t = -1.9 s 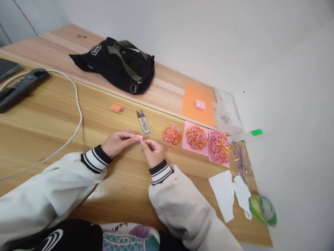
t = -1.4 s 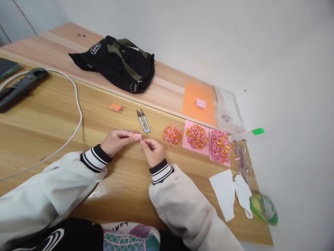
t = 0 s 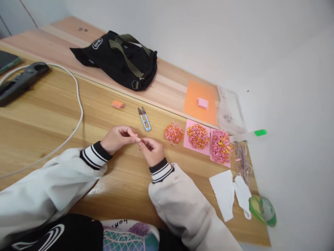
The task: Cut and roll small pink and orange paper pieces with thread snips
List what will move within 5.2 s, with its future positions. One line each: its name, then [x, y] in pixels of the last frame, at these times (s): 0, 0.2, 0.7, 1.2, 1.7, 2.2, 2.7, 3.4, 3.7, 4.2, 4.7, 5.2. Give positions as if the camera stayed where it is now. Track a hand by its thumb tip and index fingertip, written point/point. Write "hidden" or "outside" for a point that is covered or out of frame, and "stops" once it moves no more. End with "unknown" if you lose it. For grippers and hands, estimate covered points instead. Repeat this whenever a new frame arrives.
small pink paper piece: [137, 138] [138, 138] [141, 138] [139, 138] [139, 140] [138, 138] [135, 131] [135, 133] [133, 133] [132, 133] [138, 140] [138, 141]
left hand: [142, 141]/[133, 141] [143, 143]/[136, 141] [142, 141]/[142, 139] [142, 141]/[140, 142] [141, 142]/[139, 142] [142, 142]/[137, 141] [139, 133]/[136, 133] [139, 134]/[133, 134] [139, 136]/[130, 134] [139, 138]/[127, 136] [146, 147]/[134, 143] [146, 147]/[135, 144]
right hand: [138, 143]/[137, 141] [139, 142]/[137, 141] [141, 142]/[140, 142] [139, 143]/[138, 143] [139, 144]/[138, 145] [139, 143]/[138, 145] [139, 144]/[137, 145] [139, 143]/[137, 145] [139, 144]/[137, 145] [138, 144]/[136, 144] [133, 148]/[132, 146] [137, 146]/[134, 147]

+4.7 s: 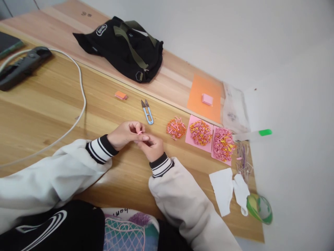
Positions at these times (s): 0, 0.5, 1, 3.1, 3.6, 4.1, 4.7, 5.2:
small orange paper piece: hidden hidden hidden hidden hidden hidden [120, 89] [131, 112]
left hand: [149, 140]/[137, 135] [148, 140]/[138, 136] [148, 134]/[147, 130] unknown
right hand: [135, 140]/[134, 138] [139, 138]/[136, 139] [143, 133]/[141, 132] unknown

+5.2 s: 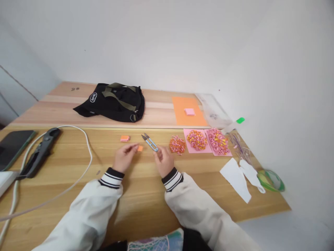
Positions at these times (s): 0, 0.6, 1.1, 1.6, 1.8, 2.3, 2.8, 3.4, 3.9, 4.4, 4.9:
small orange paper piece: [140, 149] [143, 153] [147, 152] [149, 153] [149, 154] [142, 151] stops
light blue thread snips: [150, 143] [151, 144] [151, 149] [152, 150] [153, 150] [156, 150] [153, 152] [148, 154] stops
left hand: [137, 146]/[138, 143] [141, 152]/[139, 151] [149, 155]/[144, 154] [152, 158]/[148, 158] [150, 158]/[147, 159] [144, 153]/[143, 158] [141, 152]/[141, 155] [142, 153]/[141, 155] stops
right hand: [154, 153]/[154, 148] [151, 149]/[151, 147] [147, 152]/[149, 154] [147, 154]/[150, 156] [147, 154]/[150, 156] [149, 152]/[150, 153] unknown

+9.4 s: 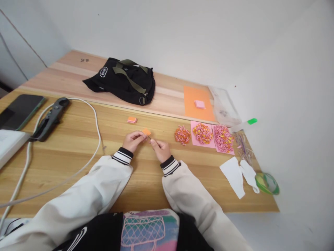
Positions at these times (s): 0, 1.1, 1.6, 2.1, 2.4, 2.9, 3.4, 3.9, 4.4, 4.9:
small orange paper piece: [147, 132] [147, 134] [151, 139] [151, 140] [146, 133] [147, 133] [149, 137] [144, 132] stops
light blue thread snips: [152, 140] [159, 136] [156, 140] [156, 139] [158, 136] [153, 139] stops
left hand: [148, 136]/[147, 138] [148, 137]/[146, 140] [151, 143]/[150, 146] [151, 142]/[148, 146] [146, 135]/[144, 139] [148, 135]/[147, 138] [151, 140]/[148, 142] [146, 135]/[144, 138] [147, 136]/[145, 140] [148, 137]/[146, 140]
right hand: [152, 140]/[147, 145] [160, 135]/[153, 140] [150, 142]/[151, 141] [152, 141]/[152, 143] [156, 137]/[154, 140] [155, 138]/[150, 143] stops

